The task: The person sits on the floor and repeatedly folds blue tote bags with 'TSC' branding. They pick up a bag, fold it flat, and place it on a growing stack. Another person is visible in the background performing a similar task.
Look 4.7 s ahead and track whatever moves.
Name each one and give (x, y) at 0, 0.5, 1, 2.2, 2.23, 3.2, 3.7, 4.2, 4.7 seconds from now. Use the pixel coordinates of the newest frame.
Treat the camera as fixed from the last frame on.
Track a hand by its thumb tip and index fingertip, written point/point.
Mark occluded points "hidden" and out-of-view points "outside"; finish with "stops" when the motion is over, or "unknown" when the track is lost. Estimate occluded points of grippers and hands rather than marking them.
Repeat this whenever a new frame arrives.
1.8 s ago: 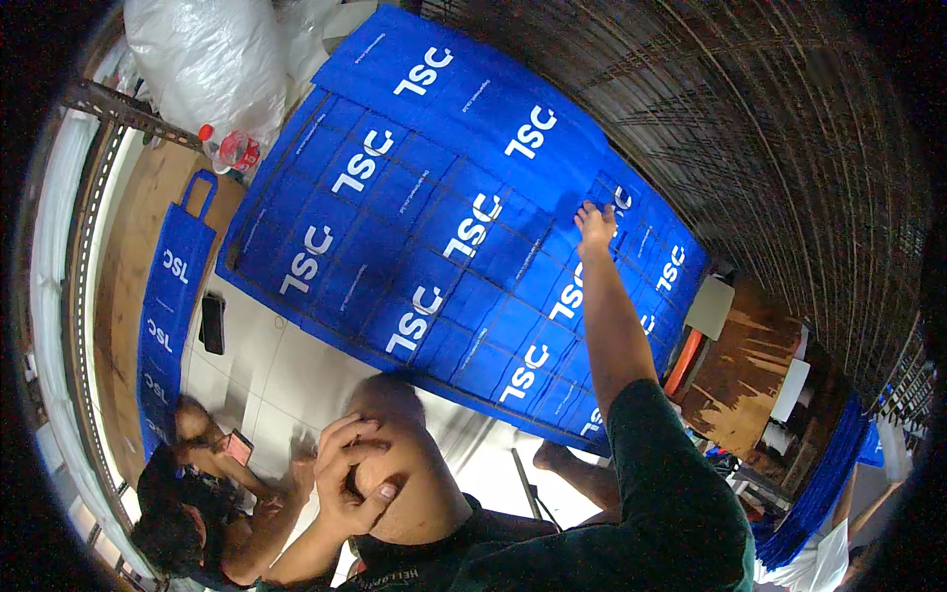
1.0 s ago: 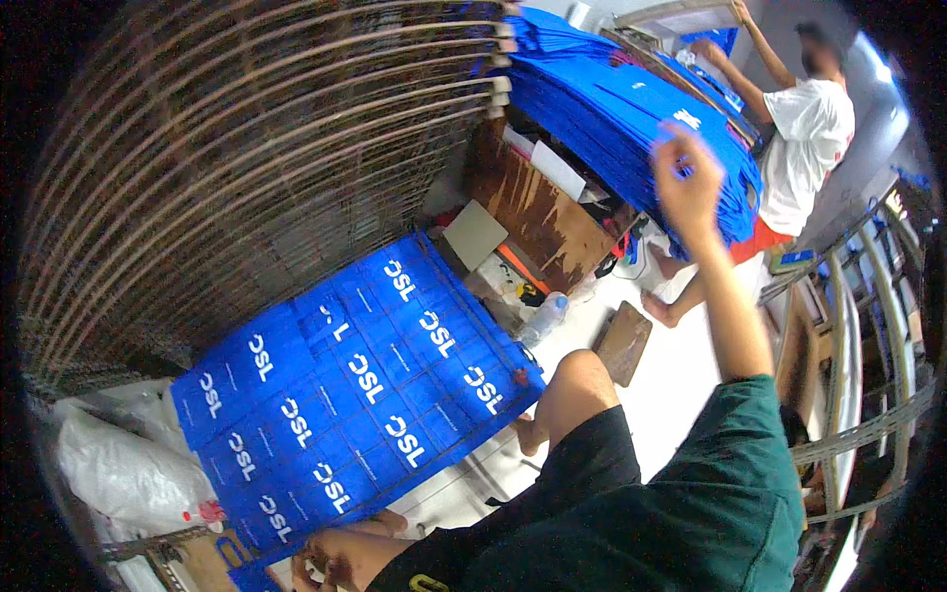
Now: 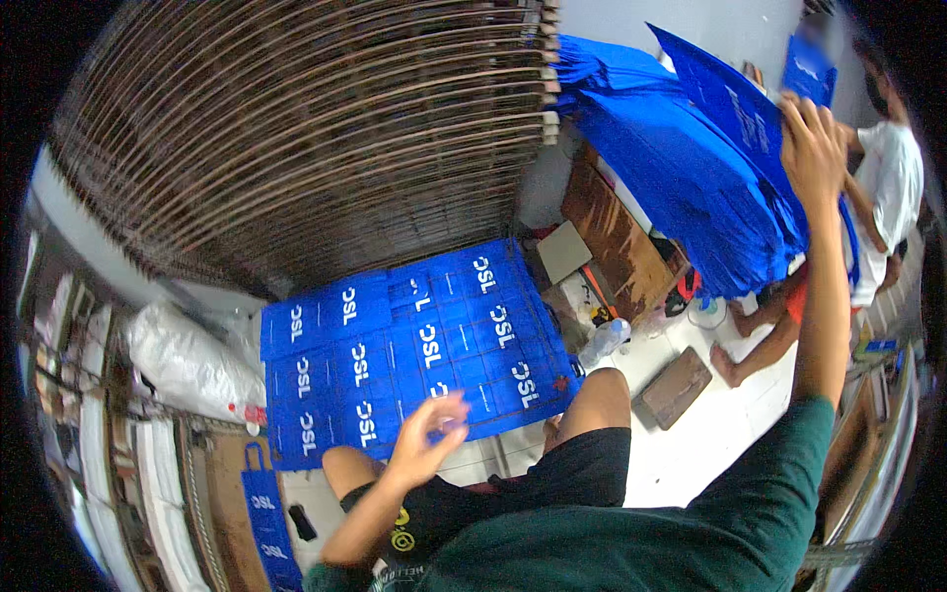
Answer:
blue printed tote bag: (743, 118) (569, 373) (402, 283) (426, 294) (427, 296) (428, 295) (429, 292) (408, 290) (408, 290)
left hand: (456, 429)/(457, 401) (427, 299)/(473, 320) (410, 330)/(397, 300) (367, 350)/(346, 345) (375, 358)/(356, 348) (415, 409)/(410, 390) (416, 410)/(411, 393) (416, 419)/(410, 399) (434, 419)/(424, 399)
right hand: (792, 127)/(786, 100) (634, 408)/(620, 396) (538, 417)/(481, 429) (477, 311)/(486, 296) (477, 311)/(486, 297) (476, 301)/(481, 286) (478, 296)/(495, 286) (486, 279)/(497, 254) (751, 221)/(759, 197)

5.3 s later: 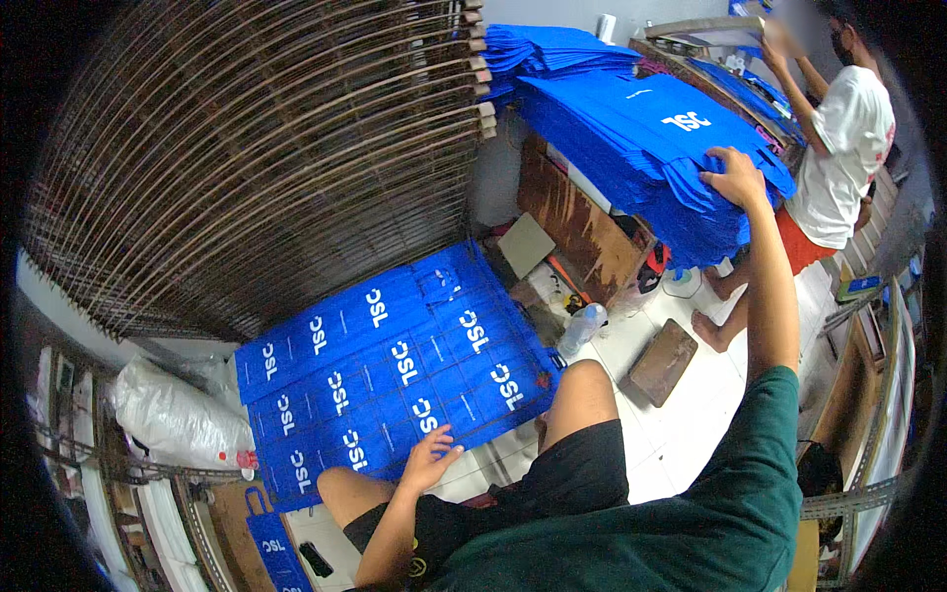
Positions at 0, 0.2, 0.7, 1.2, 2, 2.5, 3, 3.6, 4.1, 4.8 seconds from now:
blue printed tote bag: (678, 118) (683, 119) (550, 257) (553, 384) (510, 372) (466, 279) (451, 285) (454, 276) stops
left hand: (460, 451)/(448, 429) (461, 462)/(449, 441) (383, 357)/(459, 351) (459, 411)/(468, 384) (452, 405)/(453, 383) (426, 329)/(417, 306) (419, 330)/(412, 316) (418, 322)/(409, 311) (425, 381)/(418, 361) (329, 513)/(312, 478)
right hand: (709, 174)/(713, 154) (726, 153)/(730, 142) (714, 291)/(709, 246) (594, 316)/(561, 311) (615, 328)/(602, 327) (534, 267)/(540, 256) (516, 286)/(512, 272) (512, 283)/(515, 269) (502, 290)/(496, 266) (715, 159)/(708, 155)

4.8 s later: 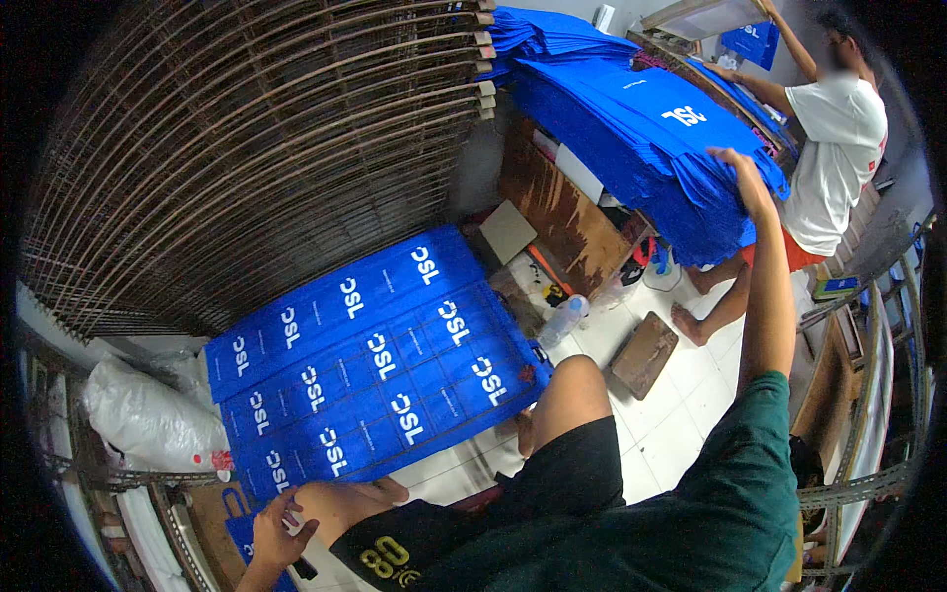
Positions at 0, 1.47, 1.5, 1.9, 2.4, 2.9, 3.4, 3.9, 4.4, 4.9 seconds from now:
blue printed tote bag: (678, 114) (367, 403) (349, 392) (208, 375) (259, 504) (257, 454) (256, 417) stops
left hand: (316, 527)/(294, 491) (281, 322)/(266, 294) (268, 317)/(252, 286) (104, 382)/(92, 354) (189, 547)/(176, 520) (218, 485)/(210, 471) (236, 459)/(224, 461) (237, 460)/(228, 463) (238, 458)/(229, 461) (257, 476)/(249, 481)
right hand: (715, 158)/(707, 154) (560, 410)/(523, 400) (546, 415)/(516, 401) (437, 423)/(405, 448) (357, 416)/(357, 419) (338, 371)/(336, 365) (319, 384)/(329, 364) (326, 385)/(337, 367) (329, 385)/(338, 369) (372, 381)/(374, 367)

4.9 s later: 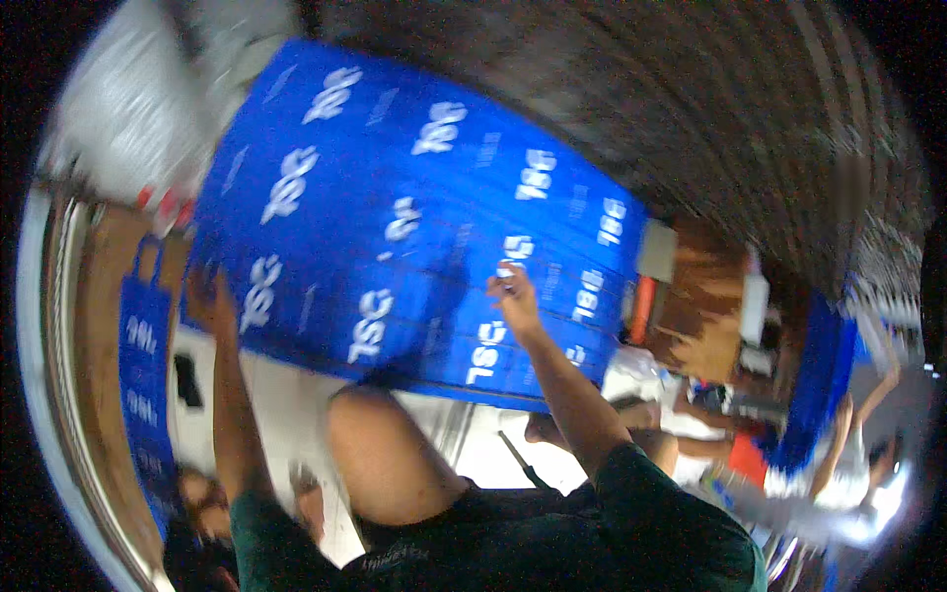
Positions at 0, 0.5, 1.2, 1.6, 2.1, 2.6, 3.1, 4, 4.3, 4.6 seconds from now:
blue printed tote bag: hidden (852, 402) (845, 413) (859, 484) (718, 523) (643, 441) (483, 316) (400, 224) stops
left hand: (223, 272)/(203, 268) (238, 410)/(211, 396) (121, 380)/(107, 362) (293, 422)/(246, 344) (668, 401)/(663, 375) (618, 384)/(582, 298) (352, 219)/(352, 188) (300, 240)/(288, 236) stops
right hand: (493, 286)/(501, 269) (795, 421)/(804, 420) (845, 447)/(850, 440) (842, 538)/(860, 526) (771, 529)/(784, 533) (685, 477)/(686, 454) (643, 373)/(646, 368) (518, 286)/(509, 276) (515, 292)/(508, 278) (511, 295)/(506, 280)

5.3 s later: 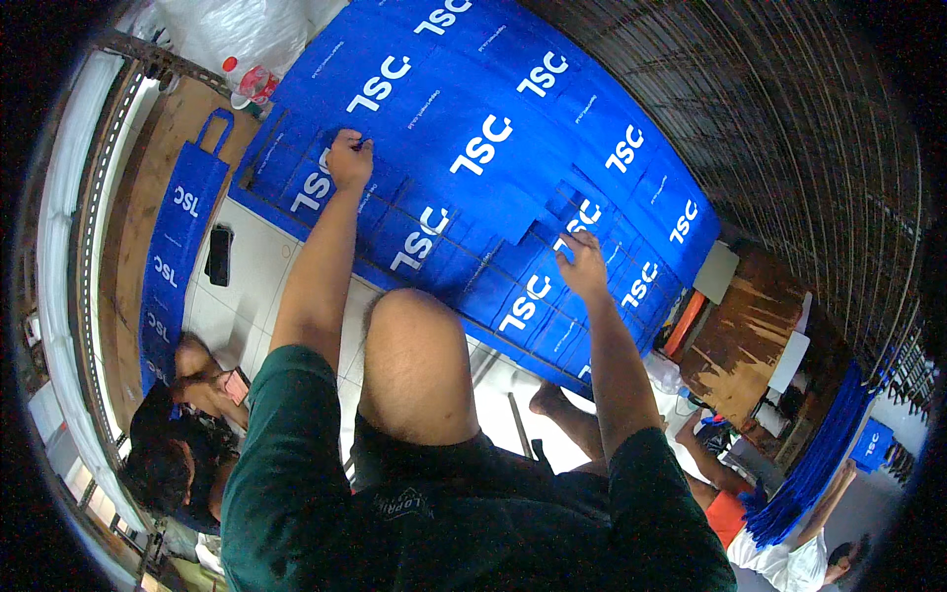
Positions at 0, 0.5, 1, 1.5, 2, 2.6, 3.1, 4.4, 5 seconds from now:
blue printed tote bag: hidden hidden hidden hidden hidden hidden (847, 496) (604, 242) (567, 221)
left hand: (369, 142)/(356, 137) (364, 142)/(349, 135) (360, 247)/(344, 235) (387, 259)/(373, 231) (511, 369)/(514, 343) (493, 388)/(493, 366) (529, 405)/(530, 391) (520, 201)/(531, 184) (482, 188)/(491, 169)
right hand: (559, 254)/(563, 235) (550, 266)/(553, 243) (580, 361)/(585, 339) (794, 512)/(801, 509) (802, 526)/(796, 507) (802, 494)/(804, 487) (847, 543)/(852, 539) (658, 320)/(679, 292) (600, 297)/(623, 276)

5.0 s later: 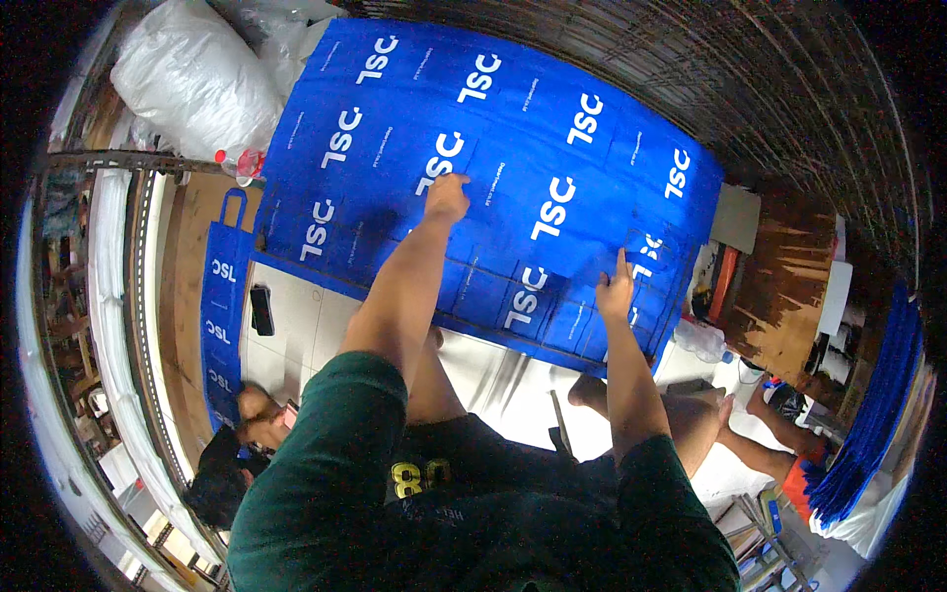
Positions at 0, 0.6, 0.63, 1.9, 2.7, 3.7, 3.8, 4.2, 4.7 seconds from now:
blue printed tote bag: hidden hidden hidden hidden (897, 404) (805, 490) (788, 502) (688, 548) (715, 342)
left hand: (460, 200)/(466, 181) (457, 197)/(463, 181) (457, 196)/(463, 180) (454, 165)/(446, 143) (519, 426)/(527, 385) (671, 517)/(686, 465) (674, 490)/(696, 450) (604, 475)/(619, 425) (658, 304)/(664, 280)
right hand: (606, 276)/(624, 248) (602, 273)/(625, 247) (603, 272)/(625, 246) (665, 319)/(702, 294) (861, 460)/(869, 456) unknown

